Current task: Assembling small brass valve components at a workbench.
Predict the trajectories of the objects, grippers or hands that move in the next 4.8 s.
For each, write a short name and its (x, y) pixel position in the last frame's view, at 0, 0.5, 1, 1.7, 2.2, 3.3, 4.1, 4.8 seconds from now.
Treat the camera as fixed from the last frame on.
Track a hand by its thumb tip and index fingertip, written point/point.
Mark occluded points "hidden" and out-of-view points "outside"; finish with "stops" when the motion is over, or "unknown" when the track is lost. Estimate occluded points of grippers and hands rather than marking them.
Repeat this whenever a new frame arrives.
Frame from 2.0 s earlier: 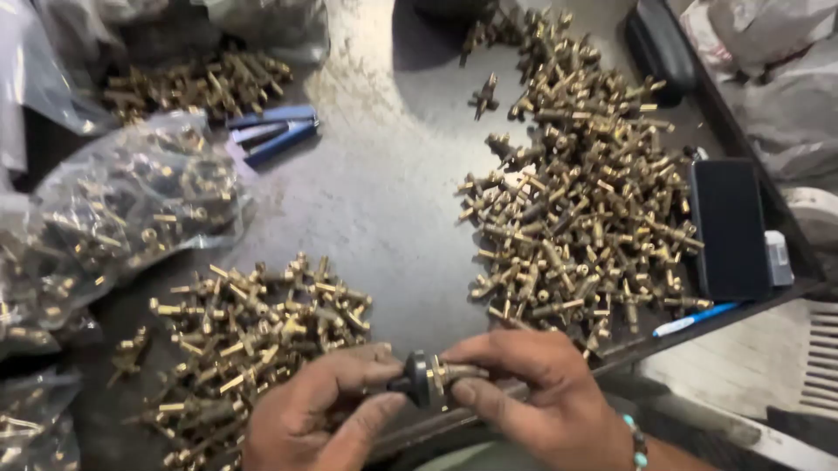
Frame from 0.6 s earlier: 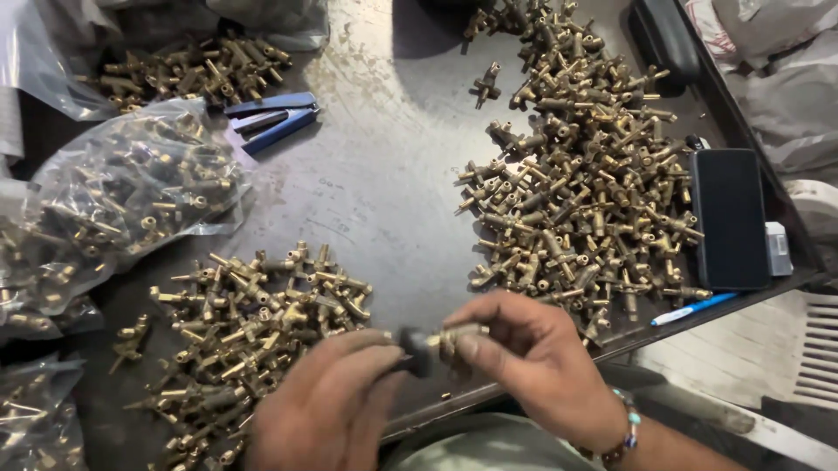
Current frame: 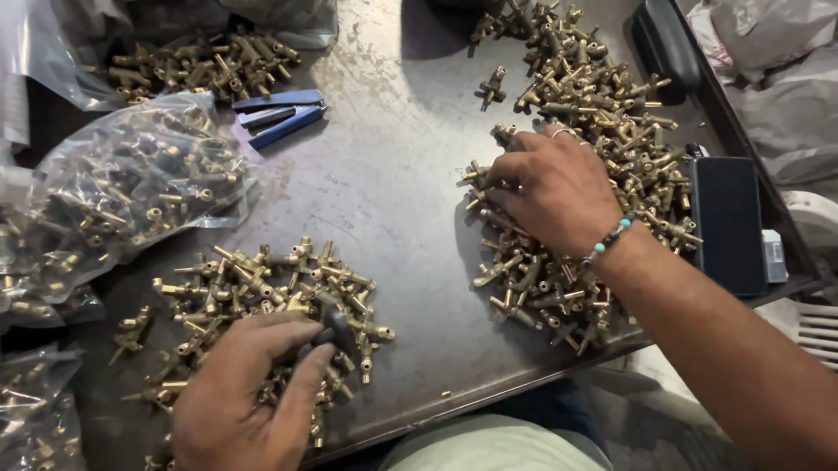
black round knob: (333, 330) (436, 311) (462, 323) (466, 347) (452, 365) (246, 334) (443, 313) (447, 340)
brass valve: (501, 187) (478, 301) (489, 319) (492, 343) (472, 367) (330, 350) hidden hidden
brass valve: hidden (488, 178) (488, 178) (488, 178) (488, 178) (488, 178) (476, 312) (476, 338)
left hand: (326, 349)/(308, 327) (419, 333)/(410, 302) (441, 342)/(441, 314) (444, 363)/(441, 335) (432, 364)/(437, 358) (244, 372)/(220, 356) (419, 338)/(417, 307) (427, 355)/(429, 334)
right hand: (493, 198)/(496, 186) (504, 292)/(483, 290) (509, 296)/(489, 329) (492, 354)/(482, 334) (490, 385)/(484, 365) (424, 289)/(412, 225) (504, 297)/(482, 319) (482, 353)/(478, 333)

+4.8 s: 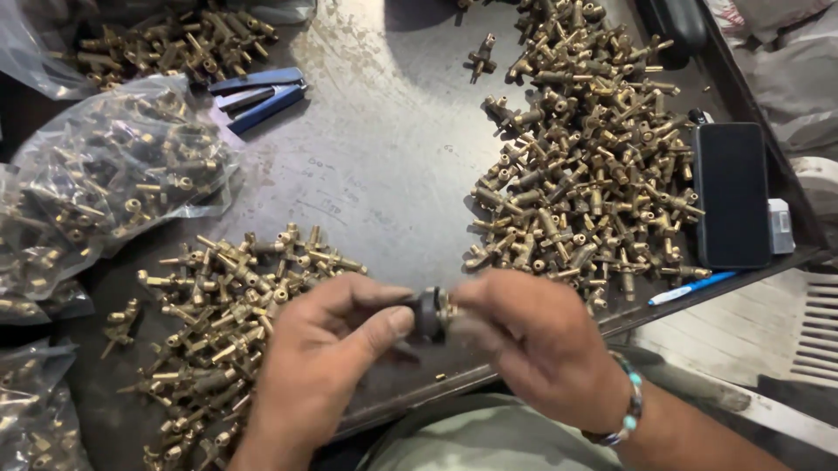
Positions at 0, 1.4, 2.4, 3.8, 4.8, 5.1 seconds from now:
black round knob: (428, 315) (163, 320) (435, 309) (424, 333) (334, 342) (136, 322)
brass valve: hidden (494, 195) (468, 310) (459, 326) (405, 301) (399, 258)
left hand: (407, 330)/(409, 309) (146, 349)/(119, 325) (398, 340)/(415, 312) (399, 333)/(406, 321) (327, 368)/(306, 348) (134, 360)/(100, 352)
right hand: (463, 326)/(459, 306) (491, 204)/(507, 184) (470, 277)/(458, 301) (462, 345)/(457, 318) (451, 284)/(403, 287) (430, 297)/(403, 242)

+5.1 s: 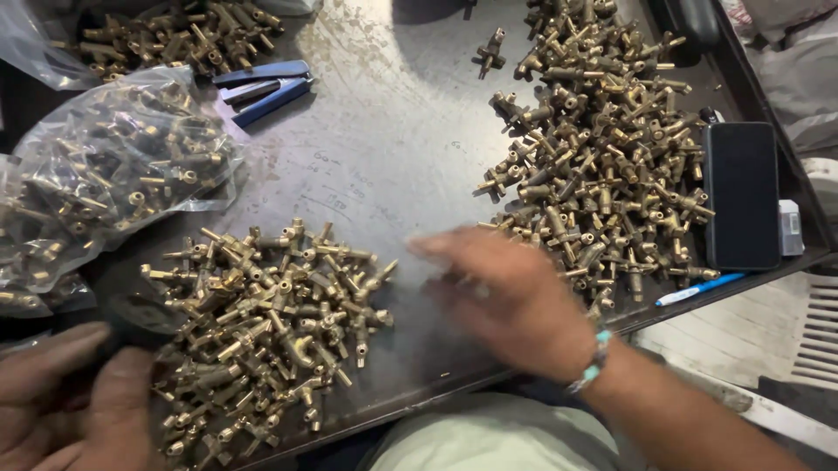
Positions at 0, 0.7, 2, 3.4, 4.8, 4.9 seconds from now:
black round knob: (138, 321) (419, 321) (442, 308) (242, 312) (482, 300) (479, 299)
brass valve: hidden (501, 223) (469, 307) (389, 302) hidden hidden
brass valve: hidden hidden hidden (533, 210) (507, 303) (502, 306)
left hand: (136, 358)/(101, 351) (401, 348)/(393, 316) (422, 323)/(423, 299) (216, 333)/(210, 310) (460, 320)/(460, 290) (453, 318)/(452, 287)
right hand: (435, 298)/(408, 242) (496, 239)/(512, 222) (489, 323)/(488, 295) (530, 212)/(526, 179) (513, 311)/(493, 294) (512, 314)/(496, 286)

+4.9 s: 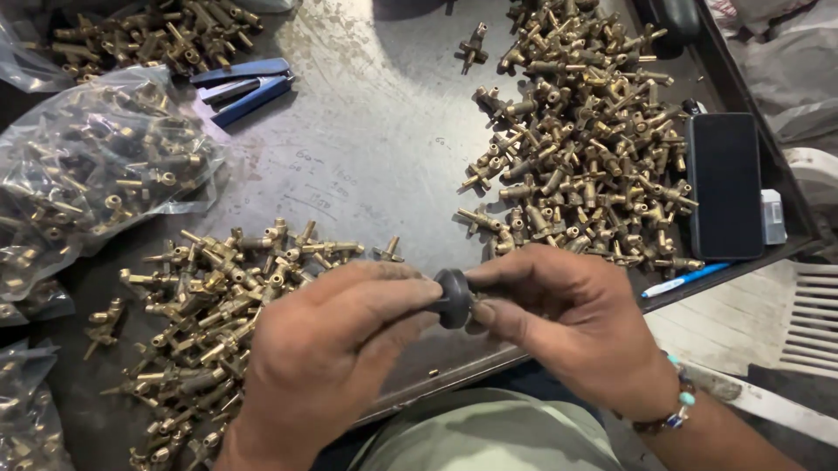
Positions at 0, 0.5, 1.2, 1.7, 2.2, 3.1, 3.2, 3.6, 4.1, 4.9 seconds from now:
black round knob: (452, 298) (434, 322) (445, 333) (417, 327) (188, 321) (213, 270) (224, 271) (237, 223) (339, 210) (415, 236)
brass valve: (479, 304) (453, 319) (477, 319) (444, 323) (332, 298) hidden hidden hidden hidden hidden
brass valve: (478, 220) (478, 220) (478, 220) (478, 220) (478, 220) (384, 171) (372, 177) (346, 221) (411, 221) (439, 251)
left hand: (427, 318)/(424, 287) (408, 322)/(421, 312) (413, 362)/(421, 336) (393, 346)/(399, 319) (182, 359)/(173, 322) (208, 298)/(179, 274) (220, 299)/(194, 271) (228, 253)/(205, 223) (325, 233)/(312, 195) (393, 254)/(393, 233)
right hand: (489, 311)/(473, 284) (475, 335)/(470, 316) (491, 320)/(477, 313) (457, 349)/(458, 319) (381, 328)/(376, 242) (397, 171)/(398, 156) (387, 178)/(379, 159) (356, 210)/(347, 223) (417, 202)/(407, 214) (450, 233)/(438, 255)

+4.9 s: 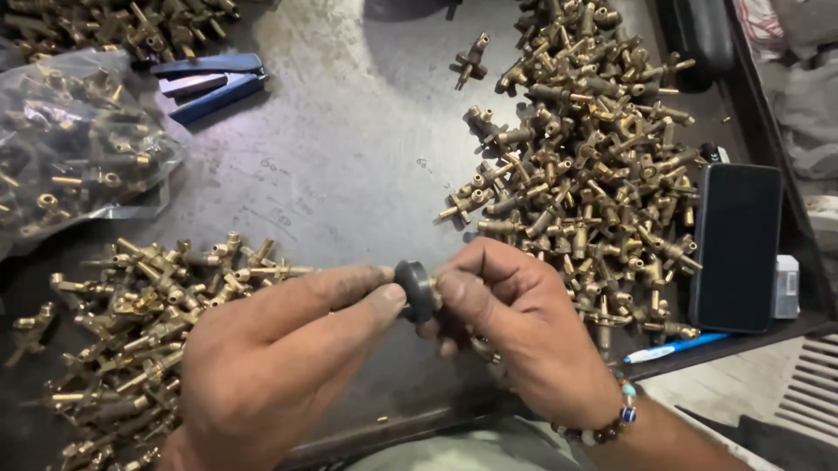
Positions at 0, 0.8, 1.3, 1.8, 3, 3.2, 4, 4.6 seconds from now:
black round knob: (414, 292) (298, 374) (171, 346) (332, 332) (372, 334) (386, 339) (322, 358) (109, 359)
brass valve: (440, 289) (347, 361) (239, 320) hidden hidden hidden hidden hidden
brass valve: (462, 204) (462, 204) (486, 203) (434, 297) (419, 324) (424, 329) (359, 354) hidden
left hand: (388, 309)/(389, 290) (268, 408)/(262, 388) (150, 388)/(138, 347) (314, 358)/(299, 323) (352, 361)/(346, 323) (354, 365)/(358, 343) (292, 384)/(290, 363) (87, 393)/(54, 364)
right hand: (453, 277)/(439, 298) (356, 346)/(356, 367) (495, 211)/(507, 195) (463, 293)/(445, 282) (439, 328)/(424, 329) (429, 330)/(416, 342) (367, 350)/(363, 368) (468, 196)/(486, 189)

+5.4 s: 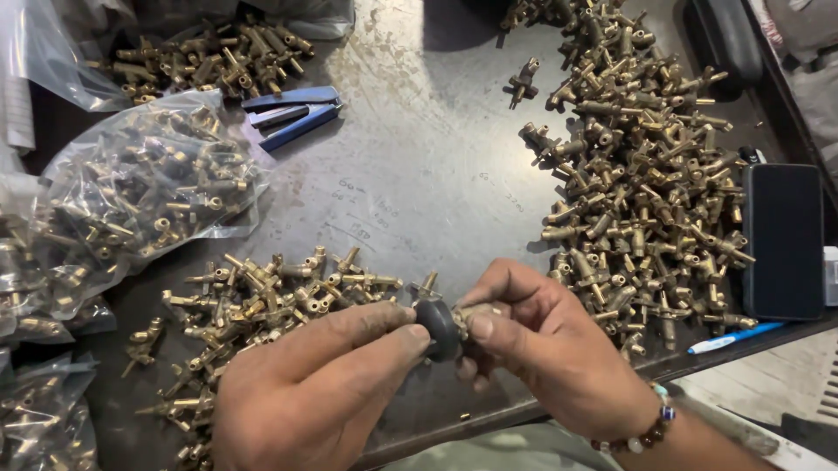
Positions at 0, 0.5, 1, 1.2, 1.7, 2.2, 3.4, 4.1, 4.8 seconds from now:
black round knob: (437, 330) (446, 355) (425, 345) (398, 359) (218, 358) (422, 337) (447, 335) (435, 352) (264, 355)
brass valve: (474, 318) (470, 349) (460, 343) (430, 354) hidden hidden hidden hidden hidden
brass valve: hidden hidden hidden hidden (550, 233) (483, 313) (481, 337) (467, 353) (298, 321)
left hand: (413, 358)/(414, 335) (414, 371)/(413, 343) (400, 368)/(400, 331) (372, 381)/(374, 351) (206, 379)/(201, 349) (393, 371)/(394, 340) (416, 360)/(417, 328) (406, 375)/(413, 347) (243, 374)/(243, 343)
right hand: (482, 321)/(471, 318) (479, 366)/(479, 342) (465, 346)/(464, 339) (448, 357)/(436, 349) (541, 250)/(554, 230) (520, 287)/(500, 311) (498, 335)/(482, 341) (478, 373)/(469, 331) (531, 306)/(527, 275)

